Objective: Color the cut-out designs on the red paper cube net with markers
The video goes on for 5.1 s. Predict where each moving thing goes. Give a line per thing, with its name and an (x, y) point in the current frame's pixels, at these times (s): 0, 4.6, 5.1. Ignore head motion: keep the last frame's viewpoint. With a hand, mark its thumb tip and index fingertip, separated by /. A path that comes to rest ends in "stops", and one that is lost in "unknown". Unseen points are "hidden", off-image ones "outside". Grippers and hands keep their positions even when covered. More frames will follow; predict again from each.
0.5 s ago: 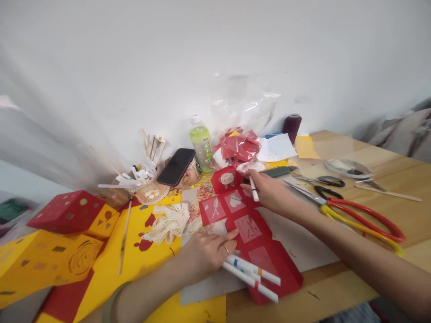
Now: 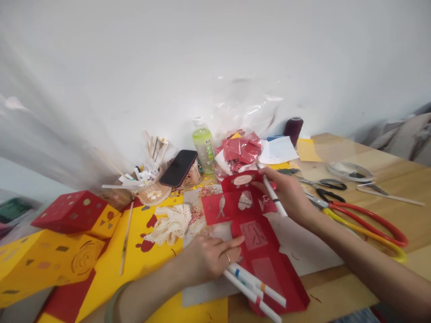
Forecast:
red paper cube net: (253, 233) hidden (280, 243)
single white marker: (271, 191) hidden (258, 180)
bunch of white markers with colored bands: (255, 288) (252, 293) outside
left hand: (239, 258)/(236, 253) (237, 263)/(241, 255) (238, 285)/(242, 278)

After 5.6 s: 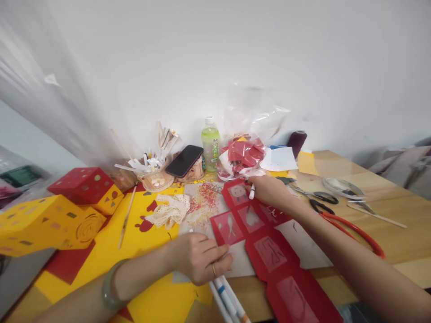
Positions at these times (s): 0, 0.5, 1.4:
single white marker: (252, 192) (280, 193) (263, 228)
bunch of white markers with colored bands: (228, 300) (233, 292) (234, 290)
left hand: (227, 265)/(230, 258) (224, 256)/(227, 250) (224, 255)/(224, 249)
right hand: (250, 188)/(251, 190) (248, 185)/(242, 190) (238, 231)/(247, 233)

